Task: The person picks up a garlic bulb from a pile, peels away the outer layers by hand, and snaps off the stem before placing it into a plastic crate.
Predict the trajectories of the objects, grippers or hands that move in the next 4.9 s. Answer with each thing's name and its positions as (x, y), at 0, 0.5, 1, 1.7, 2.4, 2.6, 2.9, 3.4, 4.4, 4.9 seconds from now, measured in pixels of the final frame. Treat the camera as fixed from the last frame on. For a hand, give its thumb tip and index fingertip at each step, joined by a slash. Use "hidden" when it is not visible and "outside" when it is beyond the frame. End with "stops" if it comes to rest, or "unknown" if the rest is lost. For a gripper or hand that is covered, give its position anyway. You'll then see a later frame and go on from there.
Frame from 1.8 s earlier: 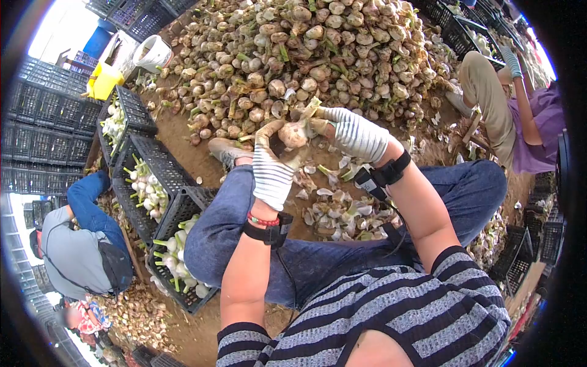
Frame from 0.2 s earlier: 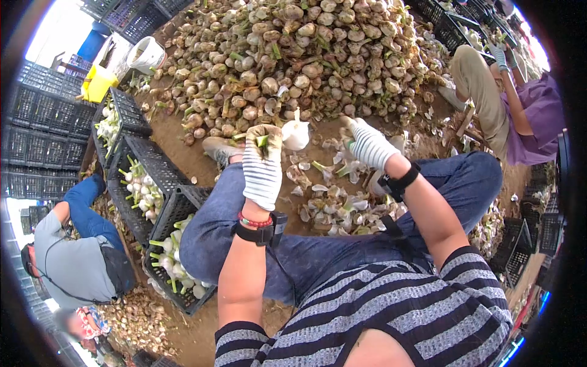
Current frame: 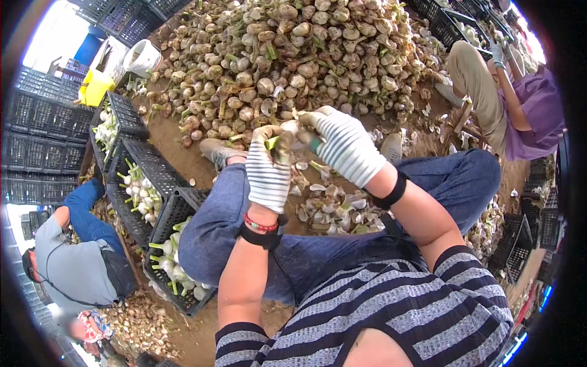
garlic bulb: (288, 138) (295, 134) (293, 131) (300, 133) (198, 137) (167, 157) (210, 155) (269, 161) (291, 170) (287, 160)
garlic bulb: hidden hidden hidden hidden (276, 141) (276, 141) (275, 139) (270, 129) (297, 137) (298, 143)
left hand: (287, 135)/(280, 132) (288, 143)/(281, 136) (280, 148)/(277, 140) (290, 154)/(297, 141) (174, 152)/(182, 142) (140, 172)/(152, 156) (184, 141)/(194, 139) (261, 136)/(264, 136) (288, 137)/(299, 133) (288, 134)/(288, 131)
right hand: (309, 133)/(308, 122) (335, 135)/(328, 121) (356, 134)/(352, 125) (322, 128)/(331, 124) (309, 183)/(313, 180) (317, 200)/(303, 194) (283, 148)/(279, 140) (281, 147)/(278, 117) (322, 127)/(311, 124) (323, 137)/(318, 136)

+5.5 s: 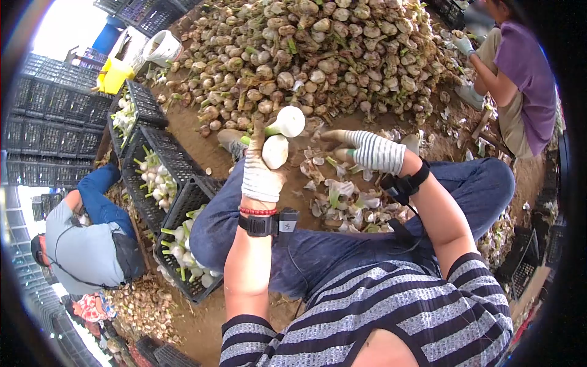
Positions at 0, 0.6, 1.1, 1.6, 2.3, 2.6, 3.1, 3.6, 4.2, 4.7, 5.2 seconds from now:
garlic bulb: hidden hidden hidden (302, 94) (301, 123) (301, 126) (289, 130) (295, 128) (309, 118) (317, 121) (172, 145)
left hand: (254, 124)/(270, 126) (129, 170)/(147, 160) (240, 115)/(243, 111) (289, 114)/(287, 108) (311, 137)/(286, 112) (315, 141)/(290, 116) (273, 115)/(296, 113) (278, 122)/(278, 121) (304, 137)/(308, 124) (295, 122)/(289, 115) (149, 146)/(162, 141)
right hand: (339, 156)/(326, 141) (329, 162)/(328, 153) (322, 102)/(322, 92) (298, 102)/(300, 82) (310, 107)/(305, 100) (313, 116)/(309, 111) (313, 128)/(305, 124) (344, 125)/(338, 118) (325, 121)/(333, 119) (350, 134)/(339, 123) (332, 87)/(335, 82)

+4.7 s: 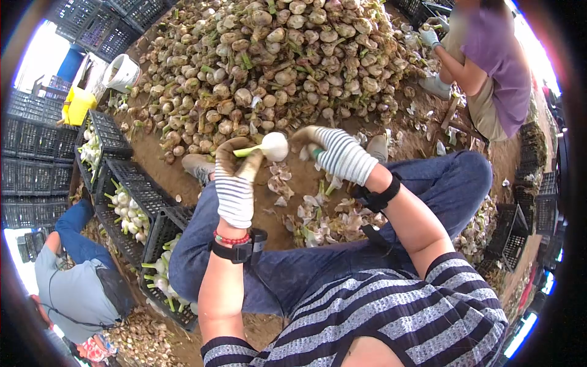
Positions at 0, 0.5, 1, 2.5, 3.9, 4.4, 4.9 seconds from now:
garlic bulb: (274, 146) (134, 187) (251, 163) (259, 178) (257, 183) (238, 175) hidden
garlic bulb: hidden (291, 99) (261, 113) (281, 131) (262, 141) (245, 136) (93, 218)
left hand: (251, 151)/(244, 143) (113, 190)/(124, 184) (238, 137)/(244, 134) (267, 147)/(262, 137) (264, 159)/(261, 147) (215, 148)/(235, 142) (89, 222)/(106, 202)
right hand: (312, 152)/(299, 142) (290, 99)/(293, 94) (265, 117)/(266, 99) (299, 147)/(289, 137) (287, 149)/(288, 135) (292, 168)/(280, 154) (282, 163)/(281, 159)

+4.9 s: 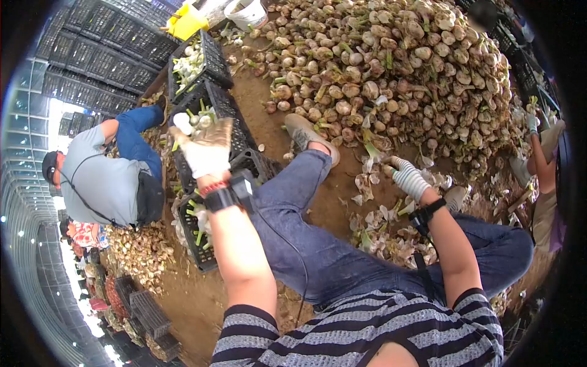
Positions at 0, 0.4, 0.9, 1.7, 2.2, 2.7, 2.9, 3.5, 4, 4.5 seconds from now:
pinkish garlic bulb: hidden hidden hidden (404, 156) (401, 152) (388, 172) (391, 165) (407, 155) (406, 152) (384, 151)
left hand: (175, 125)/(205, 115) (322, 104)/(335, 105) (349, 115)/(355, 118) (405, 168)/(409, 138) (401, 148)/(401, 139) (394, 147)/(388, 147) (380, 133)/(380, 141) (401, 152)/(390, 141) (407, 164)/(404, 155) (358, 134)/(370, 129)
right hand: (387, 167)/(386, 164) (389, 230)/(386, 227) (395, 93)/(401, 81) (420, 143)/(410, 131) (425, 157)/(419, 150) (423, 177)/(416, 168) (425, 189)/(419, 185) (411, 188)/(409, 181) (417, 163)/(420, 161) (400, 166)/(397, 150)

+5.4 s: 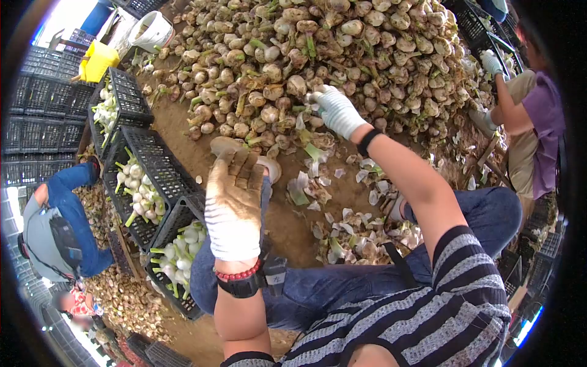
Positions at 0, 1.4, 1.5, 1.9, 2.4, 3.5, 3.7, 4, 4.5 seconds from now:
garlic bulb: (314, 98) (361, 186) (354, 186) (350, 183) (346, 177) (346, 191) (346, 187) (355, 185) (366, 201)
left hand: (219, 163)/(236, 150) (360, 195)/(359, 175) (357, 198)/(355, 180) (354, 198)/(341, 169) (354, 189)/(345, 161) (358, 189)/(346, 174) (338, 184)/(325, 167) (331, 187)/(318, 167) (358, 203)/(351, 186)
right hand: (320, 104)/(315, 96) (388, 179)/(363, 169) (372, 173)/(359, 163) (378, 179)/(362, 171) (370, 174)/(360, 166) (372, 195)/(365, 176) (366, 176)/(356, 170) (391, 161)/(388, 165) (381, 193)/(374, 169)

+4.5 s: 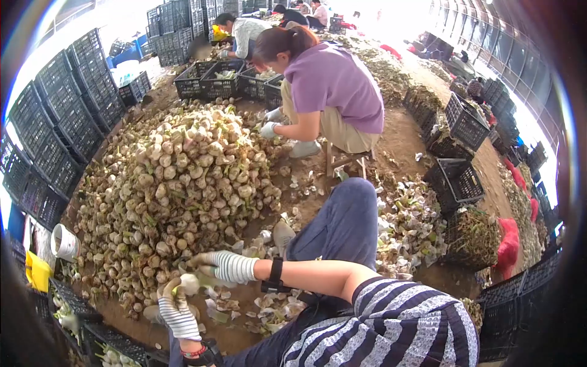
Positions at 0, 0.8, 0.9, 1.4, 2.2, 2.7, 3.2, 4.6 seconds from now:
garlic bulb: (188, 284) (167, 278) (169, 279) (159, 287) (97, 332) hidden hidden hidden
garlic bulb: hidden hidden hidden hidden hidden hidden (171, 247) (177, 283)
left hand: (179, 286)/(177, 282) (172, 295)/(171, 285) (172, 293)/(172, 286) (148, 296)/(142, 289) (106, 344)/(106, 335) (130, 306)/(134, 299) (151, 297)/(153, 292) (188, 287)/(173, 284)
right hand: (208, 275)/(197, 266) (180, 275)/(181, 268) (179, 274)/(179, 266) (197, 279)/(187, 268) (212, 302)/(203, 300) (268, 309)/(266, 309) (172, 245)/(168, 242) (173, 270)/(171, 266)

